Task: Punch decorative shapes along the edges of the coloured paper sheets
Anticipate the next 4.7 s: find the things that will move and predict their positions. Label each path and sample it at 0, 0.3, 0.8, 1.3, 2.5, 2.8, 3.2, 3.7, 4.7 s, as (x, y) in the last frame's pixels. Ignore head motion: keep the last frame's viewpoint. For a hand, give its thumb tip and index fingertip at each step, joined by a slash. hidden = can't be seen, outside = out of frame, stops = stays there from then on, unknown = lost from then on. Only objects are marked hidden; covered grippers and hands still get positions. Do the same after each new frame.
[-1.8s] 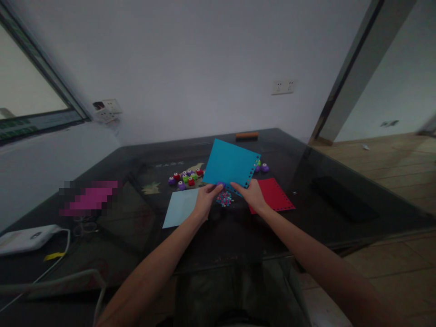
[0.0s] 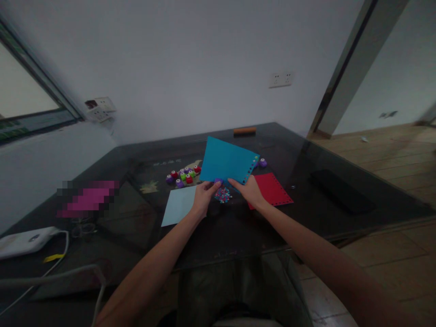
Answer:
small purple craft punch: (218, 183) (219, 184) (221, 184) (222, 184) (218, 187) (216, 184) (217, 186) (229, 197) (221, 192)
left hand: (220, 183)/(221, 183) (222, 184)/(222, 182) (223, 185)/(222, 182) (221, 182)/(222, 182) (219, 183)/(223, 187) (213, 180)/(222, 187) (218, 183)/(220, 187) (231, 203)/(232, 194) (223, 197)/(225, 189)
right hand: (229, 179)/(228, 176) (230, 178)/(230, 175) (231, 177)/(231, 175) (232, 176)/(232, 175) (234, 174)/(235, 173) stops

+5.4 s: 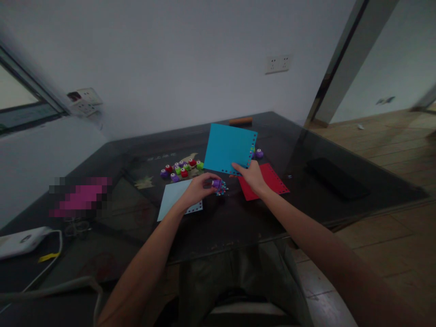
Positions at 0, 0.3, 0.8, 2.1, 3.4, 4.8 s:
small purple craft punch: (217, 183) (215, 181) (216, 180) (212, 172) (224, 185) (233, 198)
left hand: (217, 189)/(221, 180) (217, 185)/(218, 175) (217, 181)/(215, 174) (209, 171)/(212, 166) (227, 186)/(228, 180) (233, 203)/(233, 196)

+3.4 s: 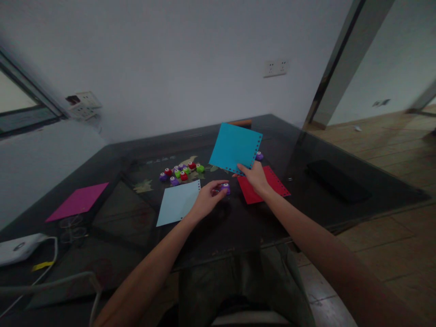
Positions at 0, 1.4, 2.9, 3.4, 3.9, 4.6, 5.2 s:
teal blue paper sheet: (235, 149) (235, 150) (291, 138) (288, 138) (284, 144) (252, 165) (258, 165)
small purple craft punch: (225, 189) (233, 202) (244, 150) stops
left hand: (227, 190)/(229, 183) (234, 207)/(234, 200) (244, 153)/(244, 151) (243, 155)/(243, 152) (240, 157)/(240, 152) (237, 180)/(236, 188) (235, 178)/(237, 180)
right hand: (236, 164)/(236, 162) (236, 165)/(236, 162) (290, 151)/(288, 154) (288, 151)/(288, 152) (286, 155)/(284, 155) (263, 174)/(259, 173) (274, 165)/(275, 163)

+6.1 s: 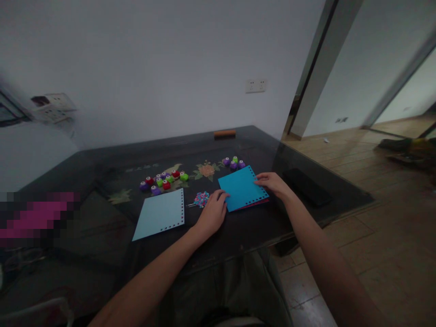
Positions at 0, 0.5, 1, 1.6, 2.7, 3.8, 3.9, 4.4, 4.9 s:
left hand: (224, 204)/(231, 197) (223, 204)/(230, 197) (226, 206)/(232, 198) (226, 206)/(233, 199) (228, 207)/(233, 199) (232, 211)/(233, 200) (232, 211)/(233, 200) (232, 209)/(232, 194) (145, 190)/(149, 188)
right hand: (254, 183)/(255, 180) (254, 183)/(256, 180) (255, 183)/(255, 180) (259, 180)/(259, 177) (257, 180)/(256, 178) (254, 180)/(254, 178) (254, 180)/(253, 178) (256, 178)/(255, 177) (216, 170)/(215, 172)

